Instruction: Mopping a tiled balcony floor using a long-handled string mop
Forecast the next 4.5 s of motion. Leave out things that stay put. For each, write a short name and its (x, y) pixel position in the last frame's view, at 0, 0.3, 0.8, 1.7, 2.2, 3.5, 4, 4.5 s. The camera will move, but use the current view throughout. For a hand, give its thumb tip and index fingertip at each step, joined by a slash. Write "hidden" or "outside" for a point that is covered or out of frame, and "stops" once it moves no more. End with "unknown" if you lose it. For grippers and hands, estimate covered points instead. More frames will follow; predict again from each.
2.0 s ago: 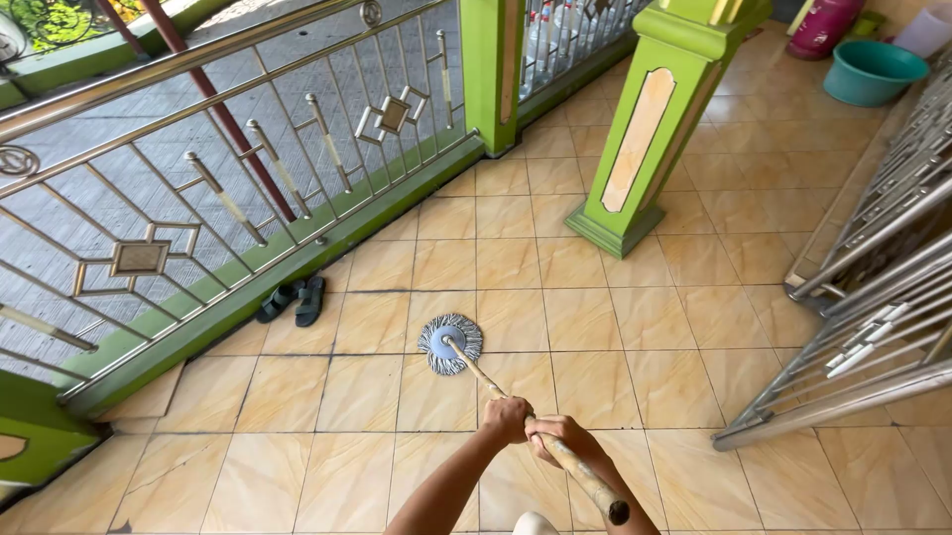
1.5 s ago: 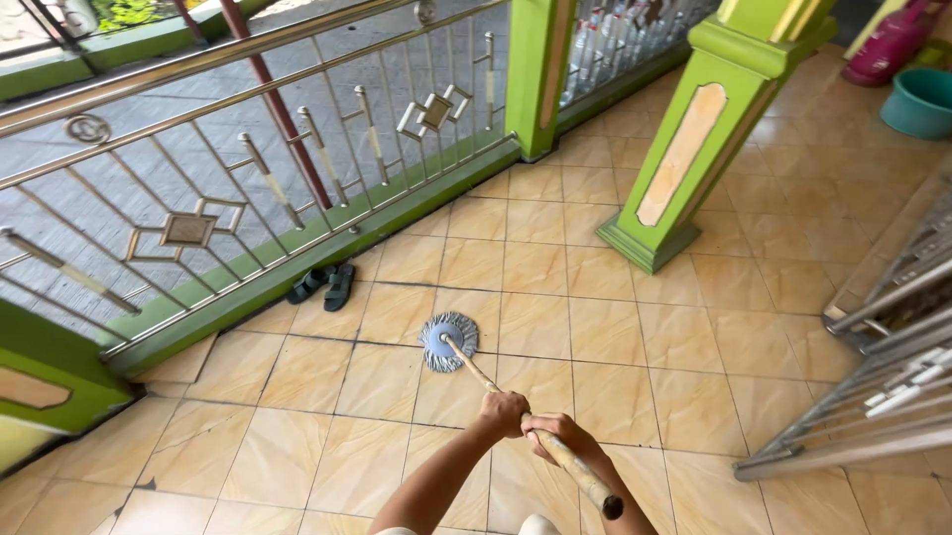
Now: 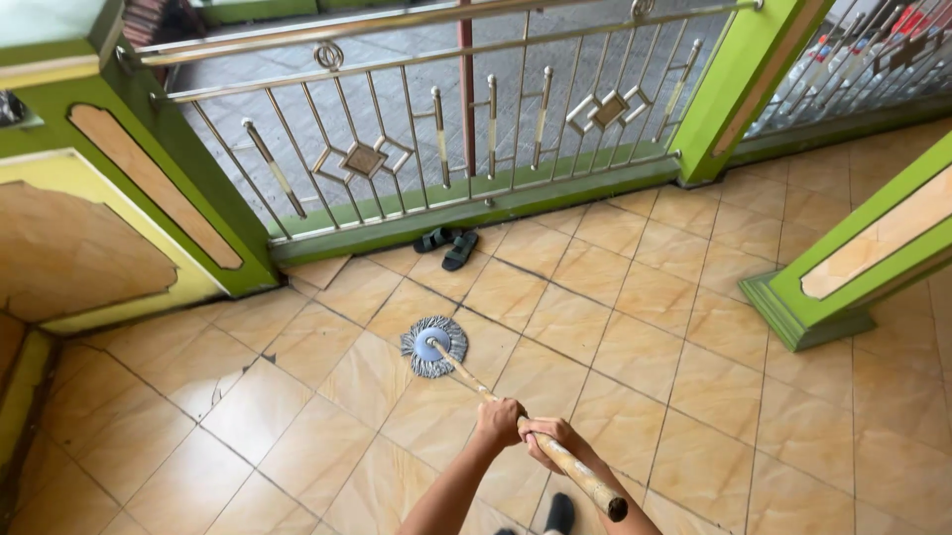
long-handled string mop: (464, 372) (449, 356) (438, 352) (413, 335) (392, 332) (283, 374) (266, 329) (260, 316)
left hand: (522, 427)/(518, 428) (496, 397)/(499, 389) (500, 393)/(491, 375) (483, 369)/(470, 380) (454, 361)/(453, 365) (394, 390)/(389, 384) (363, 330)/(356, 324) (340, 313)/(335, 316)
right hand: (528, 435)/(526, 443) (500, 411)/(497, 408) (501, 394)/(497, 398) (485, 395)/(480, 388) (457, 374)/(452, 379) (383, 392)/(373, 395) (358, 323)/(348, 320) (334, 299)/(336, 305)

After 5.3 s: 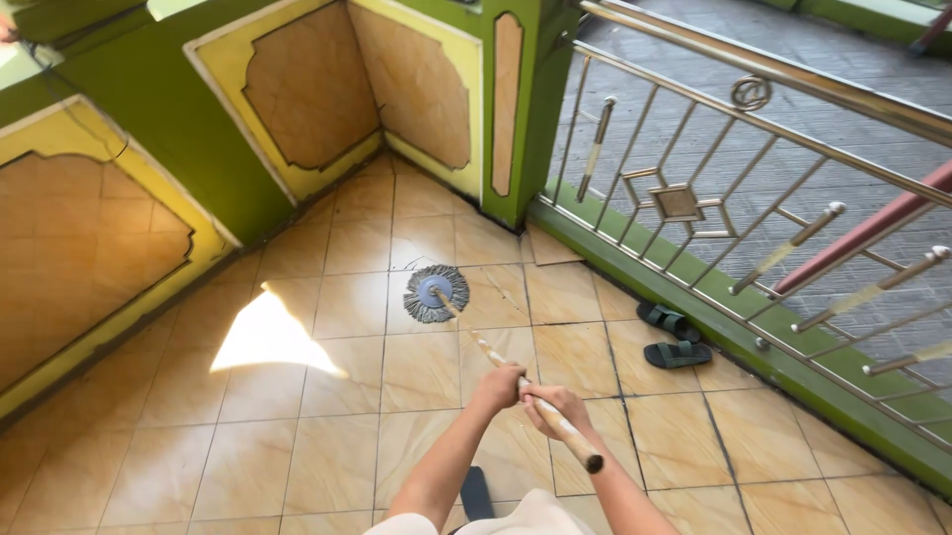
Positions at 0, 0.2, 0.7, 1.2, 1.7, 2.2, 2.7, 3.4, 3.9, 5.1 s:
long-handled string mop: (473, 333) (454, 328) (435, 302) (461, 298) (519, 306) (561, 351) (544, 364) (503, 380) (525, 402) (549, 407)
left hand: (526, 390)/(522, 384) (509, 381)/(502, 380) (490, 351)/(488, 347) (517, 344)/(510, 343) (566, 354)/(564, 348) (589, 412)/(590, 401) (576, 420)/(573, 418) (534, 445)/(523, 443) (560, 479)/(551, 476) (554, 480)/(560, 479)
right hand: (526, 400)/(520, 399) (502, 387)/(498, 394) (474, 347)/(471, 354) (502, 341)/(499, 347) (564, 355)/(559, 354) (580, 419)/(576, 415) (566, 430)/(561, 436) (498, 459)/(492, 460) (535, 496)/(528, 493) (540, 488)/(532, 489)

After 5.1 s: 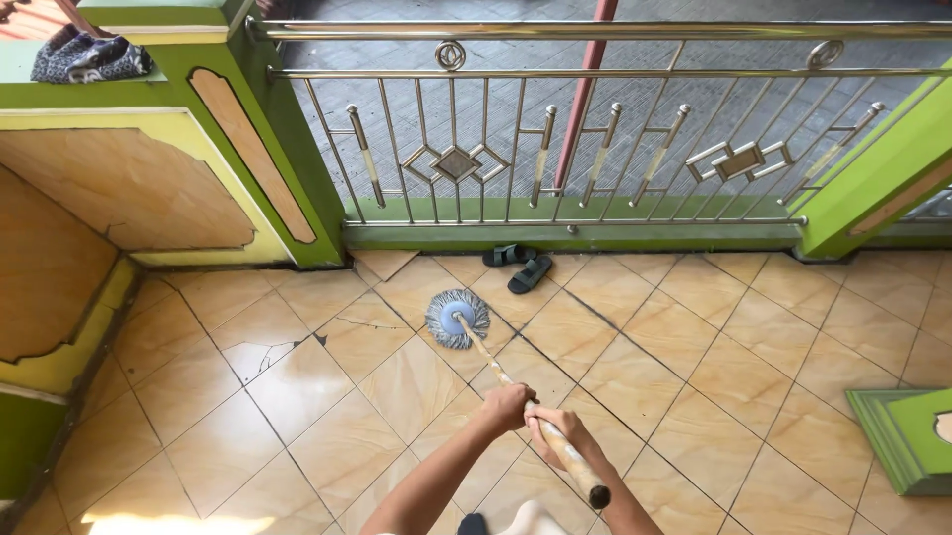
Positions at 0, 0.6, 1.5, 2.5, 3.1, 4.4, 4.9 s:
long-handled string mop: (488, 358) (486, 353) (487, 372) (471, 358) (478, 366) (468, 371) (470, 367)
left hand: (531, 412)/(534, 407) (536, 399)/(531, 402) (522, 425)/(527, 421) (517, 411)/(516, 406) (525, 412)/(522, 412) (526, 414)/(512, 420) (519, 403)/(525, 404)
right hand: (530, 419)/(525, 426) (538, 408)/(536, 419) (519, 438)/(516, 439) (515, 421)/(512, 427) (523, 422)/(520, 430) (522, 435)/(519, 440) (530, 418)/(530, 426)

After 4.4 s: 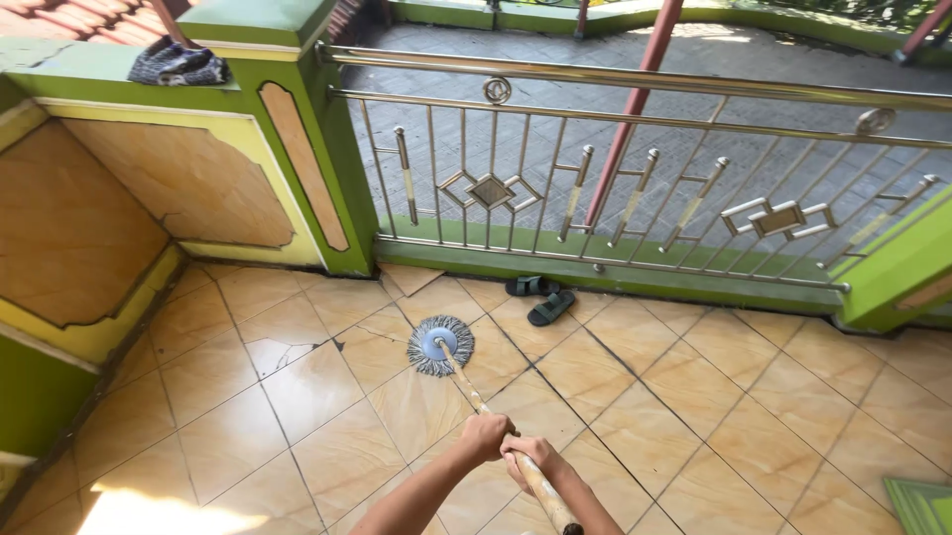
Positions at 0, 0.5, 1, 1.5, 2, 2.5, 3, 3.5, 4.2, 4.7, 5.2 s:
long-handled string mop: (467, 386) (469, 382) (470, 392) (455, 411) (406, 393) (363, 373) (348, 348) (346, 317) (333, 295) (325, 293) (321, 296)
left hand: (519, 439)/(504, 444) (514, 427)/(519, 430) (525, 433)/(524, 436) (525, 452)/(515, 456) (464, 426)/(457, 426) (426, 398)/(434, 389) (417, 368)/(412, 377) (408, 347)/(409, 340) (388, 317)/(390, 315) (385, 317)/(389, 314) (384, 317)/(384, 320)
right hand: (508, 454)/(505, 458) (519, 439)/(518, 447) (535, 442)/(536, 453) (532, 465)/(533, 479) (465, 429)/(469, 439) (417, 400)/(413, 406) (398, 375)/(402, 384) (394, 335)/(396, 343) (377, 311)/(380, 315) (376, 300)/(378, 308) (379, 288)/(386, 295)

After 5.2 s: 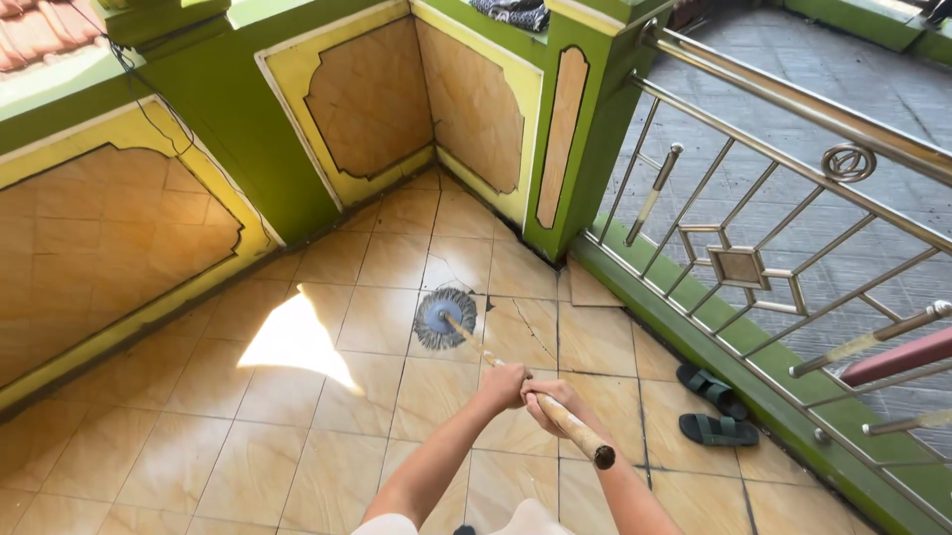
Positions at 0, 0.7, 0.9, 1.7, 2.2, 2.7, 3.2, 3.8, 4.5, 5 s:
long-handled string mop: (478, 346) (456, 342) (440, 324) (390, 273) (371, 255) (382, 248) (377, 241) (371, 257) (362, 259) (354, 262)
left hand: (523, 391)/(521, 393) (507, 385)/(501, 375) (490, 361)/(484, 356) (449, 318)/(445, 321) (429, 295)/(428, 293) (436, 277)/(437, 273) (429, 253)/(425, 267) (424, 280)/(425, 284) (413, 282)/(417, 284) (409, 276)/(408, 284)
right hand: (527, 396)/(530, 407) (501, 393)/(494, 395) (482, 368)/(477, 370) (433, 309)/(432, 314) (410, 283)/(407, 288) (422, 266)/(422, 270) (414, 254)/(416, 259) (413, 267)/(415, 273) (399, 270)/(403, 276) (394, 282)/(390, 283)

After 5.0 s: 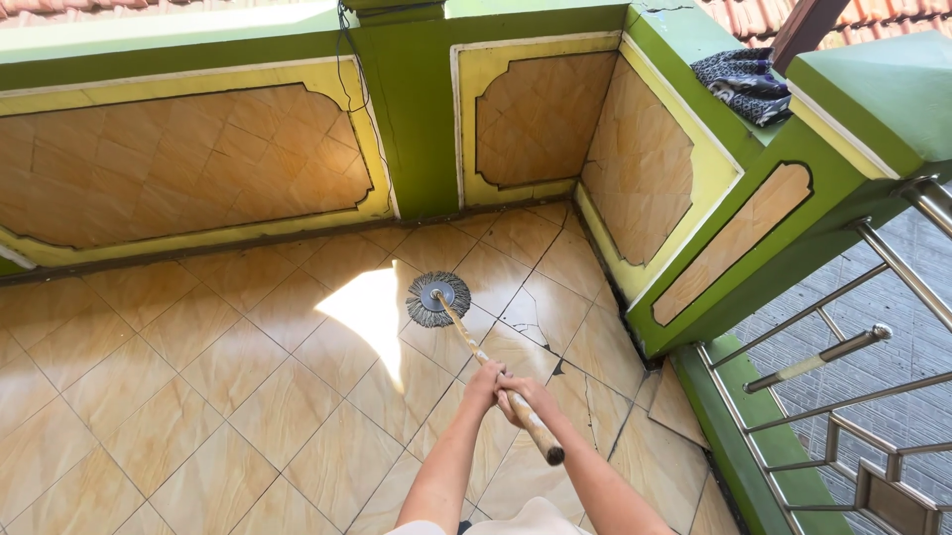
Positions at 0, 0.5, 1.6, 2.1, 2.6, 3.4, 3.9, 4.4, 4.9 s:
long-handled string mop: (467, 337) (468, 360) (471, 369) (495, 383) (512, 379) (556, 390) (564, 398) (552, 397) (482, 393)
left hand: (513, 371)/(508, 374) (519, 392)/(507, 407) (519, 410)/(517, 411) (556, 421)/(542, 434) (571, 430)/(560, 436) (602, 453)/(598, 450) (602, 471)/(594, 469) (584, 468)/(579, 465) (534, 447)/(527, 438)
right hand: (499, 395)/(494, 392) (504, 422)/(501, 423) (513, 431)/(509, 436) (549, 455)/(546, 459) (571, 457)/(569, 466) (611, 476)/(608, 483) (597, 496)/(594, 502) (583, 488)/(576, 495) (534, 463)/(521, 465)

